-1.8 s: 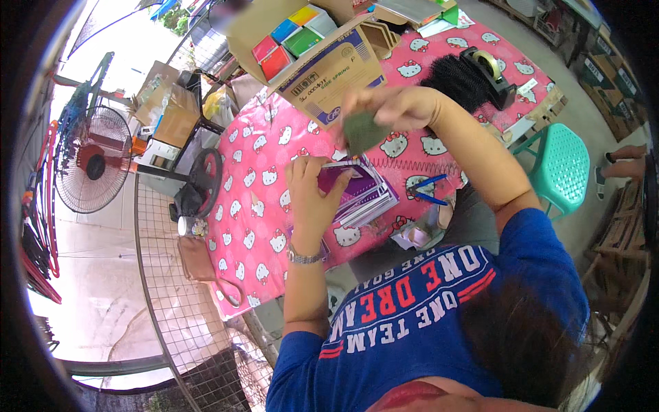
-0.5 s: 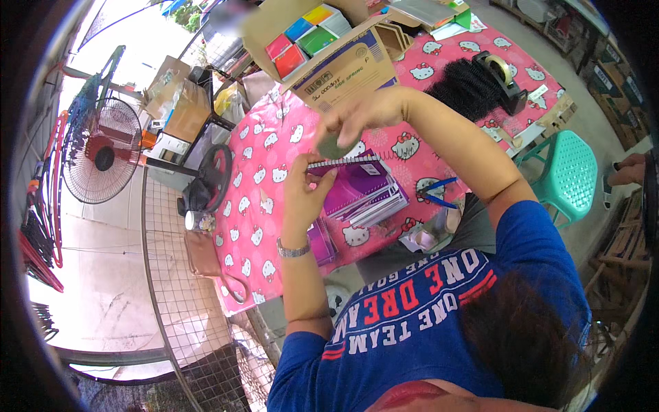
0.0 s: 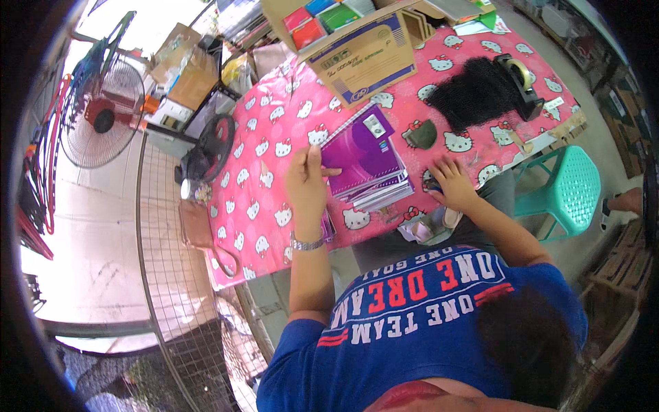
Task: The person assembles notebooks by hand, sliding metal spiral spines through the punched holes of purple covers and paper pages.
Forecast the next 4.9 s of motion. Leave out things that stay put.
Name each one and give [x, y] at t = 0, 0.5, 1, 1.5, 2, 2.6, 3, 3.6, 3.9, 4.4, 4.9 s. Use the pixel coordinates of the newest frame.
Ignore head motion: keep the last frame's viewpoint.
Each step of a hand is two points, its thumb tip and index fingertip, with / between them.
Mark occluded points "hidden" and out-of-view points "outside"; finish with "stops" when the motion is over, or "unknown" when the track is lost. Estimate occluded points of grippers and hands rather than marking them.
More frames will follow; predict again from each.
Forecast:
dark green rubber pad: [422, 135] [422, 135] [422, 135] [422, 135] [422, 135] [422, 135] [417, 136] [411, 137] [409, 137] [384, 133] [371, 113]
blue-handled pliers: [433, 185] [365, 164] [341, 187] [431, 176] [447, 180] stops
purple notebook: [360, 150] [351, 152] [334, 145] [341, 230] stops
black spiral coil: [349, 122] [353, 127] [336, 121] hidden hidden hidden hidden hidden hidden hidden hidden
black spiral coil: hidden hidden hidden hidden hidden [419, 124] [420, 140] [423, 162] [419, 166] [399, 146] [379, 142]
left hand: [320, 151]/[316, 145] [327, 151]/[322, 143] [319, 162]/[317, 153] [297, 194]/[297, 190] [364, 176]/[364, 159] [352, 156]/[353, 143] [363, 149]/[358, 141] [374, 157]/[371, 143] [367, 157]/[356, 148] [374, 156]/[357, 144] [346, 150]/[338, 138]
right hand: [431, 184]/[430, 162] [364, 173]/[358, 145] [340, 186]/[334, 169] [433, 178]/[435, 167] [444, 108]/[444, 105] [399, 118]/[387, 107] [392, 144]/[381, 134] [391, 129]/[384, 113] [408, 139]/[408, 122] [405, 125]/[373, 124] [387, 131]/[364, 120]

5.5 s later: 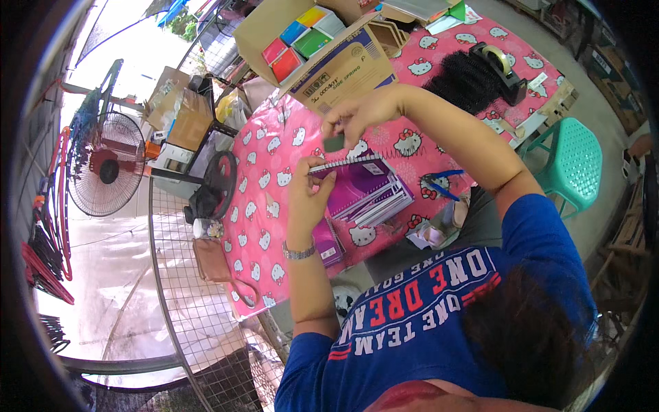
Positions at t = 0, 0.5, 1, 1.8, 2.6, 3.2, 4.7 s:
dark green rubber pad: [335, 143] [333, 149] [411, 143] [411, 143] [411, 143] [411, 143] hidden
blue-handled pliers: [439, 183] [439, 183] [435, 187] [339, 197] [439, 184] stops
purple notebook: [353, 180] [353, 182] [351, 170] [334, 159] [328, 246] stops
purple notebook: hidden hidden hidden [363, 160] [363, 160] [356, 181] [355, 181]
black spiral coil: [355, 160] [355, 160] [338, 138] [329, 146] hidden hidden hidden
black spiral coil: hidden hidden hidden hidden hidden [425, 99] [384, 166]
left hand: [334, 174]/[325, 161] [329, 175]/[322, 165] [317, 173]/[316, 169] [319, 187]/[315, 177] [313, 254]/[306, 251] [369, 203]/[369, 186] [357, 179]/[353, 162]
right hand: [345, 145]/[327, 146] [342, 147]/[329, 147] [432, 189]/[430, 166] [346, 209]/[334, 187] [425, 123]/[427, 117] [428, 98]/[422, 95] [372, 167]/[358, 147]

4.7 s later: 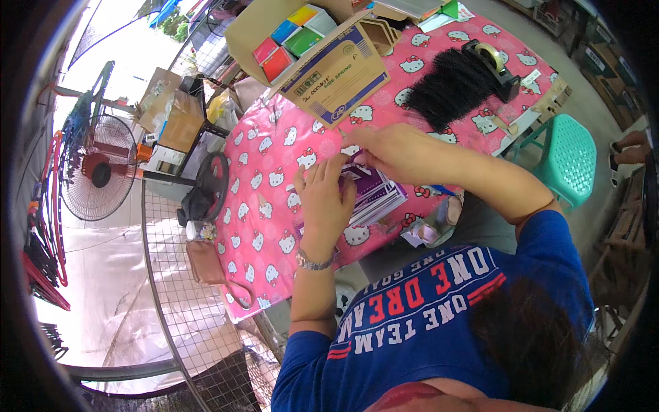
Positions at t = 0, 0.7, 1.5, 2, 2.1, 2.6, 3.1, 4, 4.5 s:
dark green rubber pad: hidden [355, 128] [328, 143] [337, 149] [352, 134] [401, 122] stops
blue-handled pliers: [441, 191] [441, 191] [441, 191] [441, 191] [441, 191] [431, 179] [291, 220] [410, 183] [427, 187]
purple notebook: [347, 180] [339, 184] [342, 182] [344, 180] [343, 180] [343, 169] [338, 160] [328, 251] [328, 251]
black spiral coil: [376, 165] [395, 178] [349, 162] [346, 161] [343, 156] [330, 143] [330, 152] hidden hidden
left hand: [349, 178]/[344, 161] [346, 181]/[329, 171] [327, 178]/[314, 167] [324, 174]/[313, 164] [323, 174]/[314, 165] [311, 172]/[308, 165] [314, 182]/[309, 171] [282, 215]/[279, 212] [329, 196]/[322, 181]
right hand: [363, 166]/[349, 145] [358, 139]/[338, 136] [356, 149]/[334, 145] [348, 140]/[329, 142] [368, 144]/[360, 137] [434, 185]/[429, 163] [342, 203]/[327, 175] [422, 180]/[417, 162] [424, 115]/[425, 111]

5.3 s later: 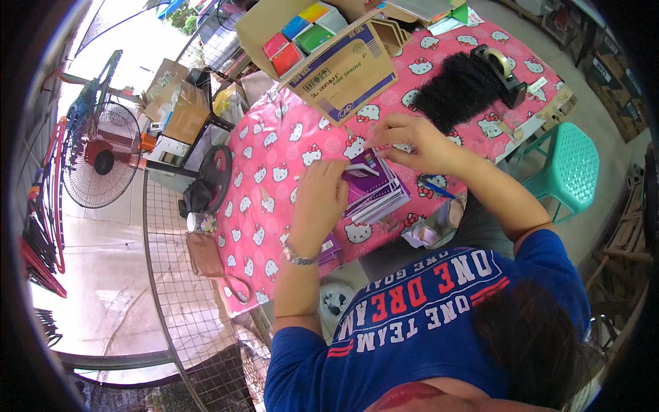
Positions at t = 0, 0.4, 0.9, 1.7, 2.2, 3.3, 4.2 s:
dark green rubber pad: [412, 120] [412, 120] [412, 120] [412, 120] [412, 120] [367, 135] [342, 144]
black spiral coil: [396, 150] [387, 162] [410, 186] [392, 163] [394, 169] [368, 164] [352, 155]
left hand: [342, 181]/[347, 165] [352, 174]/[349, 162] [362, 183]/[357, 170] [363, 166]/[357, 156] [357, 177]/[350, 163] [365, 172]/[344, 158] [331, 170]/[324, 161]
right hand: [385, 155]/[372, 146] [381, 165]/[368, 155] [373, 152]/[363, 135] [378, 160]/[373, 148] [366, 151]/[361, 140] [363, 153]/[351, 150] [345, 149]/[342, 148]

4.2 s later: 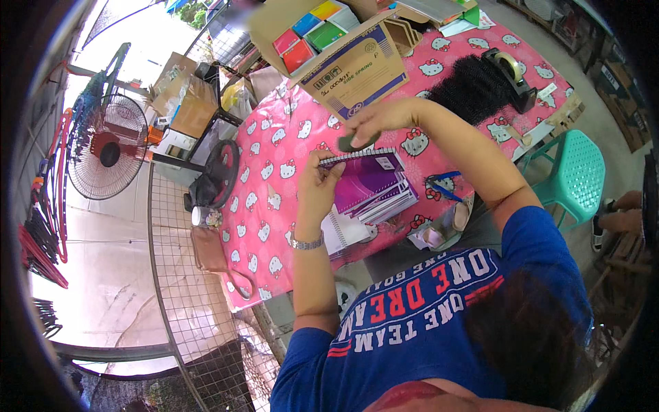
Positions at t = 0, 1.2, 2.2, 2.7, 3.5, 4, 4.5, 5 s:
dark green rubber pad: [353, 142] [420, 149] stops
blue-handled pliers: [442, 185] [330, 205] [351, 270] [449, 198] [453, 178] stops
purple notebook: [344, 231] [344, 231] [320, 238] hidden hidden hidden hidden hidden
purple notebook: [364, 174] [334, 158] [271, 241] [323, 236] [314, 225] stops
black spiral coil: [362, 153] [330, 146] hidden hidden hidden hidden hidden hidden
left hand: [340, 168]/[333, 159] [320, 186]/[316, 176] [279, 255]/[280, 254] [319, 244]/[313, 244] [376, 199]/[378, 182] [362, 175]/[359, 160] [368, 173]/[363, 159] [369, 176]/[363, 162]
right hand: [356, 147]/[352, 146] [351, 209]/[335, 183] [362, 276]/[360, 267] [453, 213]/[451, 196] [439, 109]/[437, 106] [438, 93]/[435, 91] [437, 87]/[433, 83] [432, 118]/[431, 115]

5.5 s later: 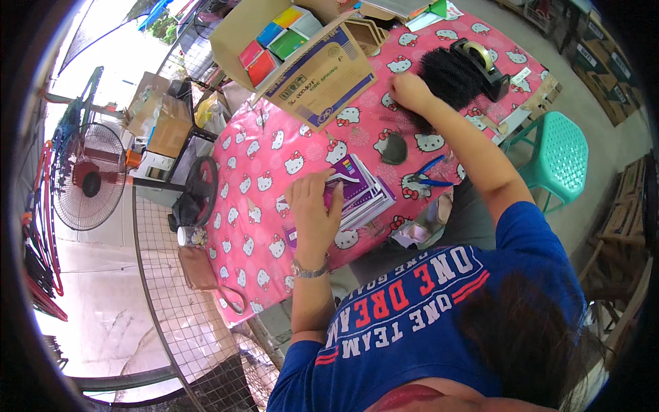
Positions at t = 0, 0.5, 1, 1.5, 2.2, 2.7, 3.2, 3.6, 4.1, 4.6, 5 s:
dark green rubber pad: [394, 149] [394, 149] hidden hidden [387, 157] [348, 163] [340, 158] [326, 152] [350, 125] [388, 159] hidden
blue-handled pliers: [427, 175] [427, 175] [427, 175] [427, 175] [427, 175] [427, 175] [427, 175] [427, 175] [427, 175] [422, 182] [328, 207]
purple notebook: [335, 185] [335, 185] [336, 184] [335, 181] [332, 185] [341, 185] [335, 180] [337, 182] [335, 183] [341, 171] [338, 167]
black spiral coil: [404, 110] [403, 128] [380, 163] [378, 172] [384, 185] [378, 182] [354, 174] [337, 169] [328, 166] [327, 156] [324, 148]
right hand: [390, 91]/[392, 88] [399, 124]/[400, 119] [358, 165]/[347, 158] [362, 172]/[349, 162] [390, 169]/[384, 149] [364, 165]/[338, 164] [351, 157]/[332, 157] [338, 160]/[324, 159] [359, 142]/[368, 138] [430, 187]/[427, 165] [363, 199]/[354, 166]

